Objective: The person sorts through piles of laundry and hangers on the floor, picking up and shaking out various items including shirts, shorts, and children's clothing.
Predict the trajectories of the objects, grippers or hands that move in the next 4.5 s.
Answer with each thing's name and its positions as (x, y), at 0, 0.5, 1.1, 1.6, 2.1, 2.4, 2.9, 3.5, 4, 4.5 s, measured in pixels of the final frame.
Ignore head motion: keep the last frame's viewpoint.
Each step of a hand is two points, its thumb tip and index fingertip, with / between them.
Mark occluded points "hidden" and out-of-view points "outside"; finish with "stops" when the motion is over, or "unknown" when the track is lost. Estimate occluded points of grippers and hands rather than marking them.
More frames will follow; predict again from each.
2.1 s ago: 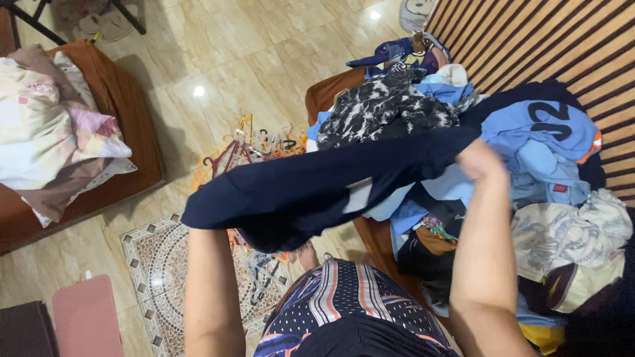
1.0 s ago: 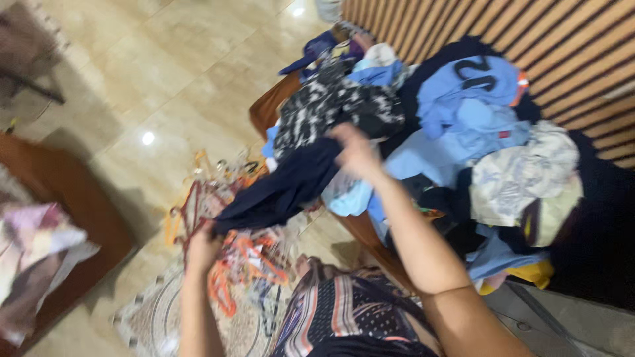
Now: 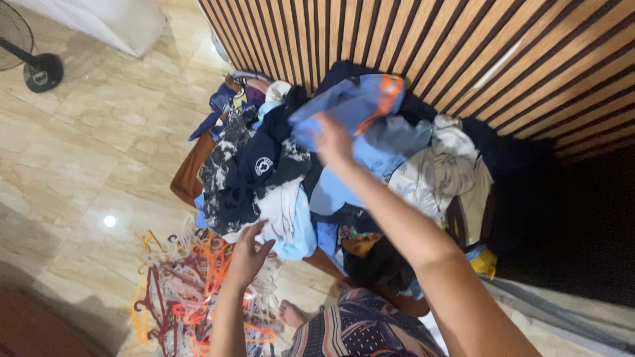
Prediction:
blue jersey number 29 with orange stripes: (347, 107) (238, 207) (242, 155) (126, 242) stops
light blue jersey number 03 with orange band: (372, 159) (372, 159) (360, 170) (275, 175) (168, 290) (170, 293) (224, 280) (209, 257) (232, 274) (235, 252)
left hand: (274, 244)/(262, 220) (194, 219)/(196, 212) (292, 187)/(288, 164) (247, 211)/(242, 195) (133, 245)/(156, 241) (165, 276)/(168, 251) (203, 273)/(214, 269) (146, 270)/(149, 262) (221, 264)/(203, 254) (271, 263)/(260, 276)
right hand: (312, 133)/(315, 123) (252, 173)/(248, 157) (384, 166)/(395, 153) (303, 130)/(288, 116) (204, 292)/(189, 269) (194, 244)/(196, 254) (203, 242)/(214, 255) (264, 220)/(260, 216) (203, 228)/(196, 222) (216, 214)/(204, 212)

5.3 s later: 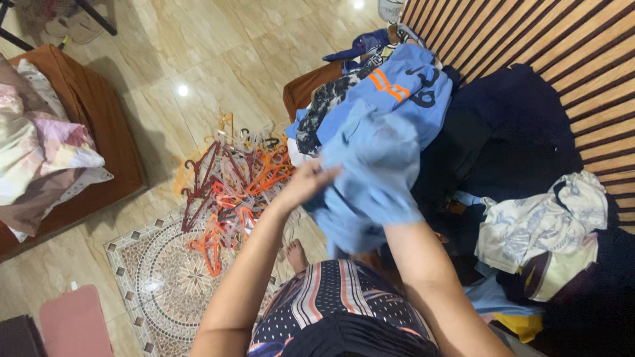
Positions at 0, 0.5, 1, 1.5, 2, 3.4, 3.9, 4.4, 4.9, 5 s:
light blue jersey number 03 with orange band: (367, 178) (369, 192) (382, 202) (336, 156) (322, 147) (333, 172) (348, 181) (327, 178) (322, 154) (332, 159)
left hand: (341, 171)/(345, 173) (384, 231)/(395, 219) (361, 188)/(354, 156) (290, 158)/(268, 152) (291, 164)/(297, 162) (377, 219)/(381, 195) (374, 213)/(375, 198) (327, 170)/(328, 151) (234, 172)/(235, 163) (222, 176)/(224, 169)
right hand: (370, 122)/(358, 113) (359, 122)/(344, 114) (329, 129)/(312, 122) (359, 119)/(338, 112) (395, 110)/(375, 104) (312, 157)/(306, 141) (319, 152)/(313, 134) (304, 176)/(296, 162) (423, 88)/(409, 96) (464, 73)/(443, 76)

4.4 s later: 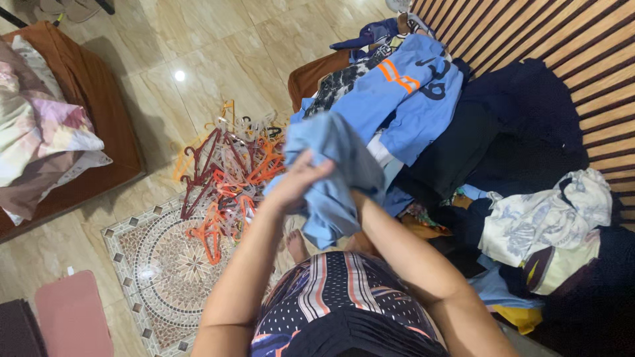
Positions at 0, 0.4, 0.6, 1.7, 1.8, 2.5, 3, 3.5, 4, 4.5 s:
light blue jersey number 03 with orange band: (332, 174) (328, 149) (337, 153) (326, 171) (310, 179) (395, 108) stops
plain navy garment: (526, 104) (526, 104) (526, 104) (526, 104) (526, 104) (526, 104) (526, 104) (527, 103) (456, 128) (470, 101)
left hand: (333, 166)/(335, 146) (238, 164)/(240, 154) (226, 167)/(228, 160) (155, 175)/(173, 173) (162, 169)/(178, 166) (312, 167)/(314, 172) (330, 179)/(332, 177) (396, 164)/(396, 131) (396, 165)/(399, 160) (383, 158)/(385, 146)
right hand: (309, 170)/(302, 156) (435, 85)/(420, 94) (478, 71)/(457, 74) (415, 133)/(409, 130) (416, 127)/(411, 124) (468, 136)/(485, 134) (482, 120)/(486, 112) (450, 155)/(432, 150) (476, 138)/(494, 135) (506, 84)/(502, 97)

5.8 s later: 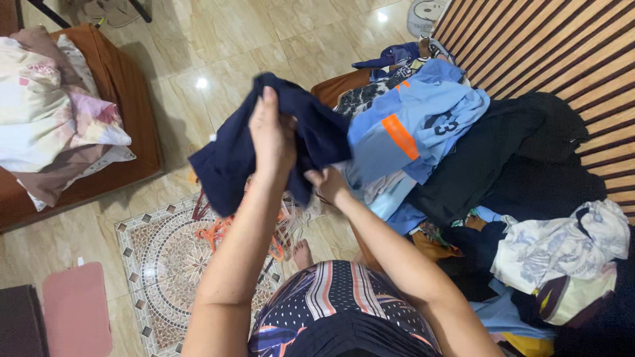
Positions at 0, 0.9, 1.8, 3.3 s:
plain navy garment: (273, 139) (352, 181) (342, 181) (373, 173)
left hand: (266, 90)/(273, 104) (334, 164)/(335, 158) (320, 143)/(327, 151) (386, 176)/(385, 147)
right hand: (307, 175)/(316, 175) (367, 117)/(352, 116) (398, 129)/(397, 125) (360, 152)/(373, 132)

